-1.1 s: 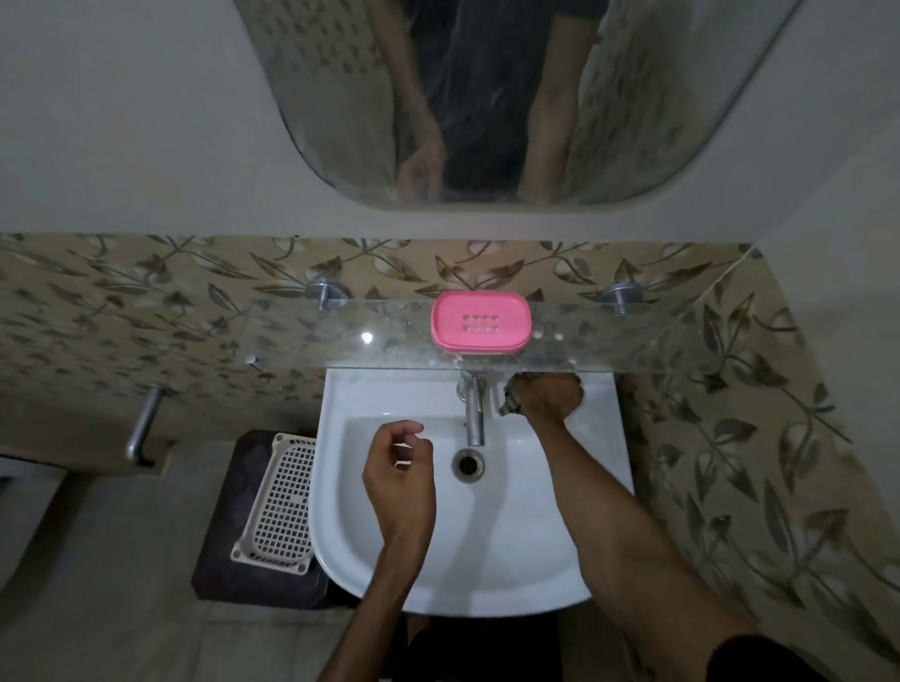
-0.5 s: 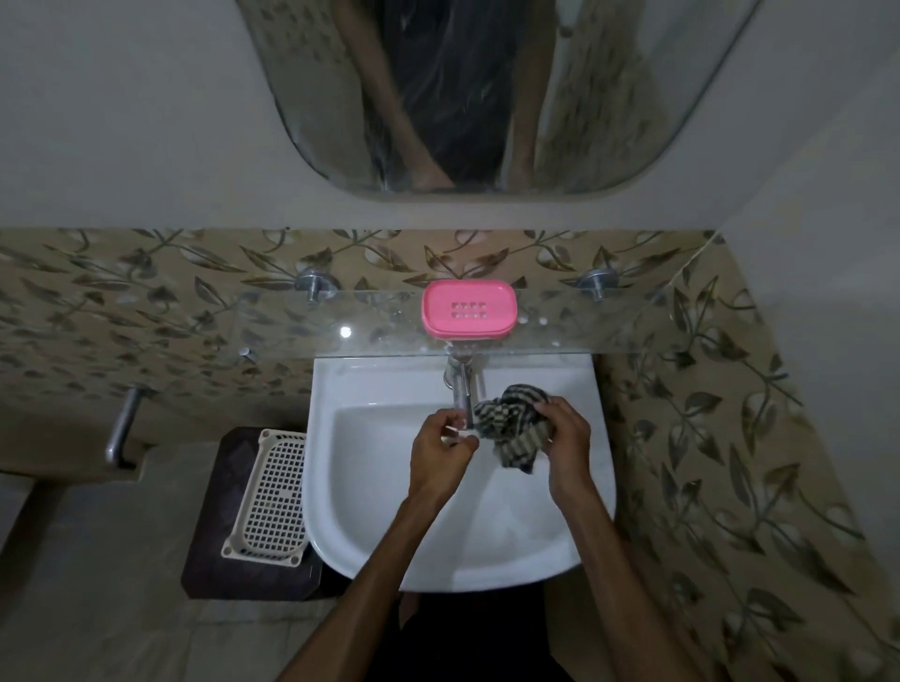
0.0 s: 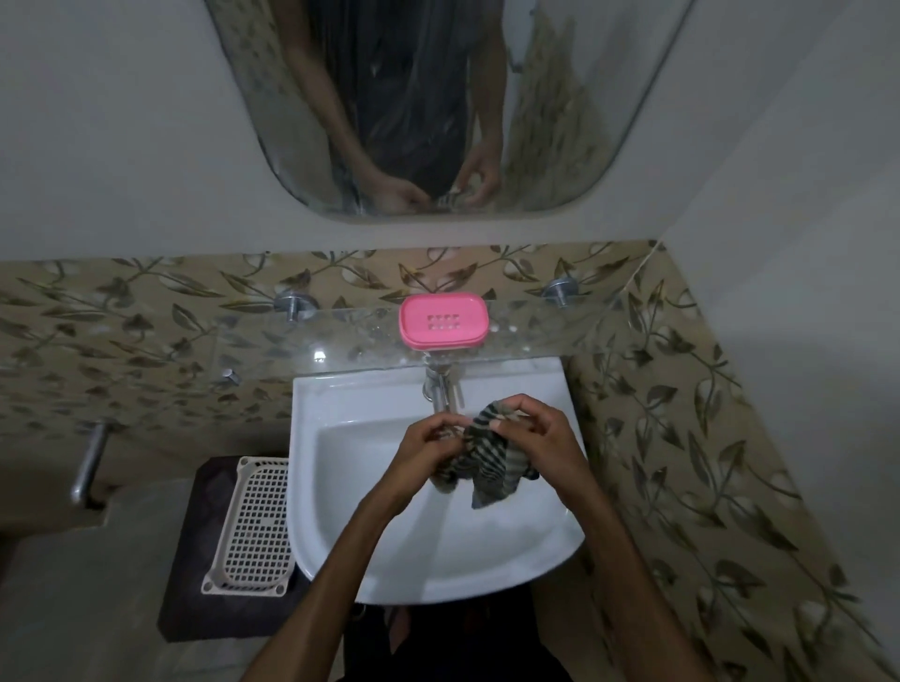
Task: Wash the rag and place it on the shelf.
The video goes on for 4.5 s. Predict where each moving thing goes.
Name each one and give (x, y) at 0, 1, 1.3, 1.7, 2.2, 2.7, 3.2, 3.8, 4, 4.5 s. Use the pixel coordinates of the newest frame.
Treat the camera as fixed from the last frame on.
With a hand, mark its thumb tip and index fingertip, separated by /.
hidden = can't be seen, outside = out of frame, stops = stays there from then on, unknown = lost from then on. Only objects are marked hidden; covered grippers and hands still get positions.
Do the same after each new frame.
green checkered rag: (488, 456) (440, 480) (425, 474) (426, 500) (433, 484) (441, 471) (451, 492) (452, 477) (447, 488) (445, 510)
left hand: (456, 441)/(473, 428) (400, 421)/(402, 427) (397, 439)/(398, 436) (373, 441)/(382, 449) (370, 456)/(373, 452) (368, 473)/(375, 455) (378, 464)/(379, 468) (366, 436)/(376, 447) (390, 468)/(378, 455) (381, 536)/(401, 508)
right hand: (494, 419)/(491, 418) (498, 474)/(495, 473) (480, 476)/(478, 472) (471, 498)/(474, 508) (491, 487)/(494, 452) (509, 469)/(502, 466) (516, 507)/(512, 501) (509, 448)/(494, 451) (492, 480)/(485, 467) (501, 508)/(477, 475)

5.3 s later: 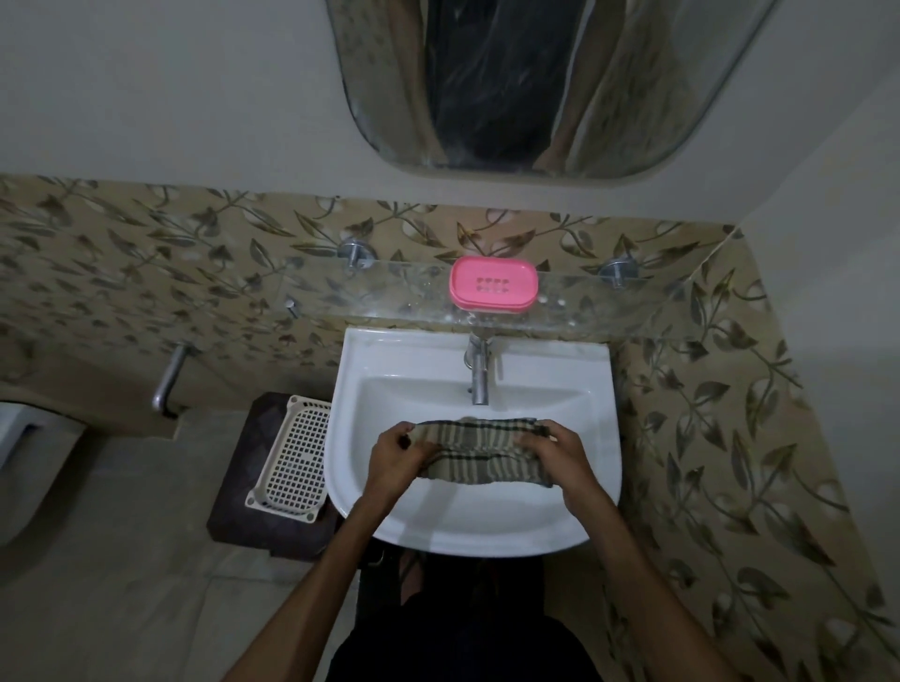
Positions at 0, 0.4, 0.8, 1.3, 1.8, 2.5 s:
green checkered rag: (480, 450) (479, 451) (482, 447) (460, 447) (384, 435) (291, 459)
left hand: (435, 442)/(430, 443) (486, 462)/(482, 438) (448, 451)/(448, 432) (443, 458)/(440, 438) (366, 458)/(363, 438) (277, 480)/(278, 477)
right hand: (520, 441)/(519, 440) (482, 431)/(465, 437) (493, 440)/(484, 427) (471, 443)/(465, 425) (406, 423)/(391, 414) (291, 436)/(301, 423)

